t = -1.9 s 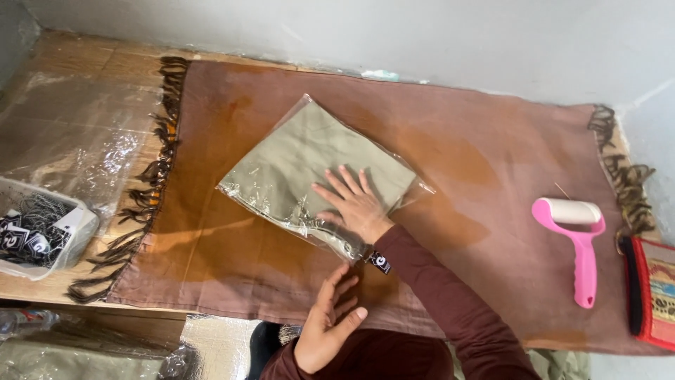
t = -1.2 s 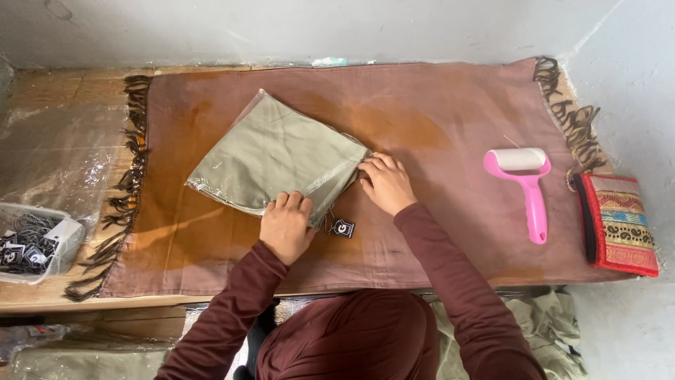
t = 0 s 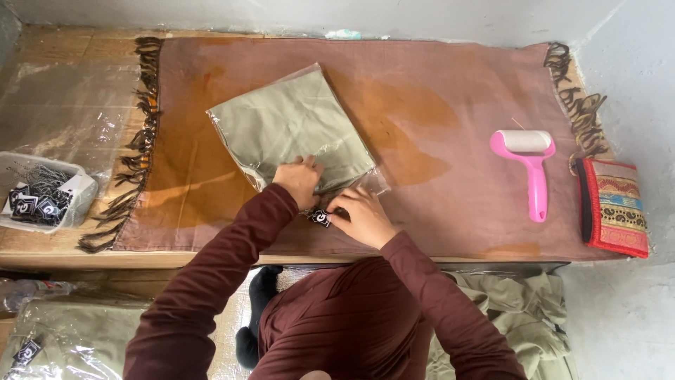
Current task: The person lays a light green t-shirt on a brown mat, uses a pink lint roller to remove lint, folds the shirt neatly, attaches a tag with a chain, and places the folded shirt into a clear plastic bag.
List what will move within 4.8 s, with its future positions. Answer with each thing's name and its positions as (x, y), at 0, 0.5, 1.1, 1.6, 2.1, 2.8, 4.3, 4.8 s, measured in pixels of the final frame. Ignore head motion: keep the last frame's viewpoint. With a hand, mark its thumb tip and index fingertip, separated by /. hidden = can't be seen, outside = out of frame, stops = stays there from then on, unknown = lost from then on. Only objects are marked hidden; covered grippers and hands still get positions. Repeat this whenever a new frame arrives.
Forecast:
folded light green t-shirt: (292, 134) (290, 133) (290, 123) (287, 123) (288, 129) (281, 138) (282, 134) (281, 147)
clear plastic bag: (296, 139) (294, 139) (294, 135) (290, 133) (292, 138) (286, 143) (289, 140) (285, 155)
black tag with chain: (321, 217) (321, 216) (320, 203) hidden hidden hidden hidden hidden
left hand: (319, 200)/(315, 176) (319, 192)/(317, 174) (313, 162)/(312, 159) (314, 159)/(310, 152) (321, 183)/(317, 165) (261, 208)/(259, 209) (285, 221)/(277, 216) (245, 224)/(242, 224)
right hand: (332, 219)/(332, 214) (334, 219)/(333, 214) (334, 205)/(331, 200) (329, 173)/(330, 178) (334, 191)/(340, 185) (274, 209)/(267, 180) (306, 189)/(306, 161) (324, 255)/(323, 219)

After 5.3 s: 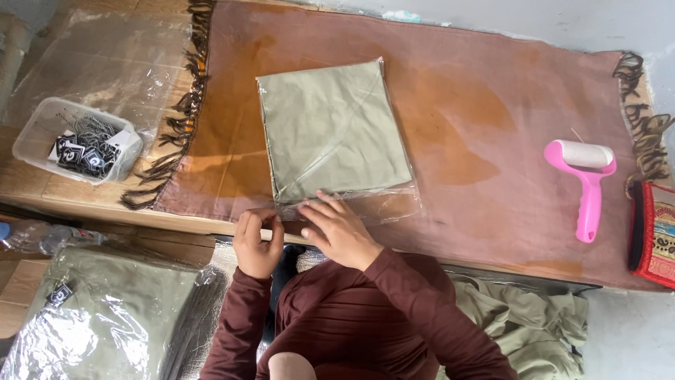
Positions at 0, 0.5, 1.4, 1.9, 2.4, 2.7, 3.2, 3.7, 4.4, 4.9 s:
folded light green t-shirt: (332, 132) (330, 133) (331, 135) (330, 139) (331, 140) (329, 139) (328, 143) (332, 142) (326, 146) (330, 139)
clear plastic bag: (335, 142) (334, 143) (334, 149) (332, 151) (333, 151) (331, 150) (330, 154) (333, 153) (328, 155) (330, 148)
left hand: (274, 218)/(277, 215) (286, 232)/(287, 212) (279, 245)/(287, 240) (274, 236)/(276, 238) (282, 231)/(287, 224) (290, 253)/(285, 201) (266, 86)/(255, 86) (263, 72)/(246, 40) (346, 141)/(344, 106) (310, 210)/(314, 169)
right hand: (301, 232)/(300, 211) (301, 224)/(299, 223) (369, 229)/(365, 227) (416, 227)/(417, 224) (411, 224)/(405, 204) (406, 219)/(398, 207) (363, 222)/(353, 193) (375, 235)/(365, 195) (351, 163)/(353, 136) (396, 203)/(387, 179)

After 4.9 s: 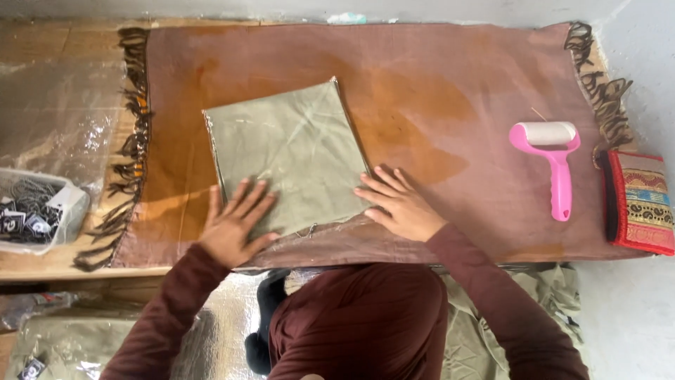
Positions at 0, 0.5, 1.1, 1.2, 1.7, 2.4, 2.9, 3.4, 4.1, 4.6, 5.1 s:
clear plastic bag: (290, 169) (298, 189) (291, 186) (290, 184) (288, 177) (283, 175) (284, 175) (285, 174) (282, 172) (284, 174) (289, 176)
left hand: (280, 237)/(277, 194) (259, 287)/(263, 273) (254, 273)/(258, 260) (254, 270)/(258, 264) (232, 253)/(232, 253) (232, 231)/(230, 237) (235, 240)/(235, 240) (233, 229)/(232, 234) (236, 226)/(232, 232) stops
right hand: (367, 214)/(355, 191) (403, 238)/(388, 225) (383, 224)/(371, 214) (383, 224)/(371, 212) (381, 208)/(381, 204) (377, 193)/(376, 200) (375, 204)/(375, 199) (372, 190)/(372, 195) stops

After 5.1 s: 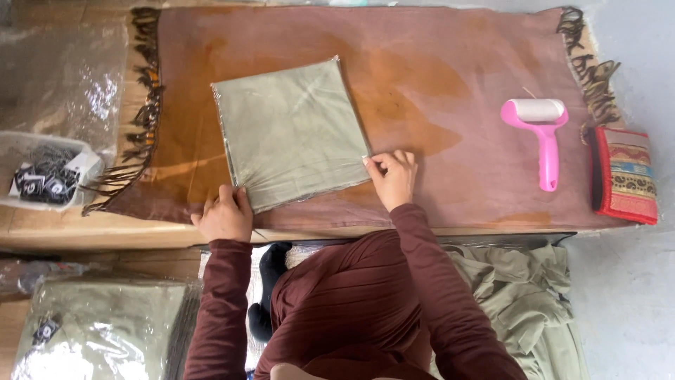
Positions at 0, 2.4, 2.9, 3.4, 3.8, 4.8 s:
folded light green t-shirt: (291, 134) (399, 144) (399, 144) (399, 144) (324, 157) (261, 177)
clear plastic bag: (291, 135) (399, 144) (399, 144) (399, 144) (324, 158) (261, 178)
right hand: (366, 162)/(373, 164) (355, 192)/(359, 164) (360, 192)/(360, 165) (360, 189)/(362, 164) (356, 205)/(357, 168) (306, 180)/(314, 147)

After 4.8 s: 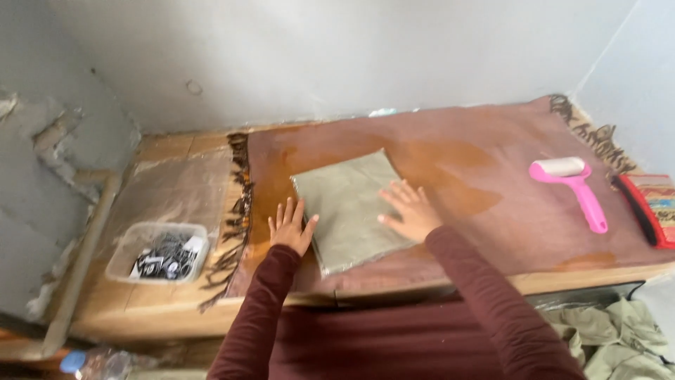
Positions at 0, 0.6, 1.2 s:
folded light green t-shirt: (353, 209) (367, 198) (365, 195)
clear plastic bag: (353, 210) (368, 199) (365, 196)
left hand: (316, 218)/(303, 204) (348, 177)/(339, 165) (349, 175)/(339, 162)
right hand: (380, 218)/(381, 194) (359, 164)/(357, 153) (358, 170)/(360, 157)

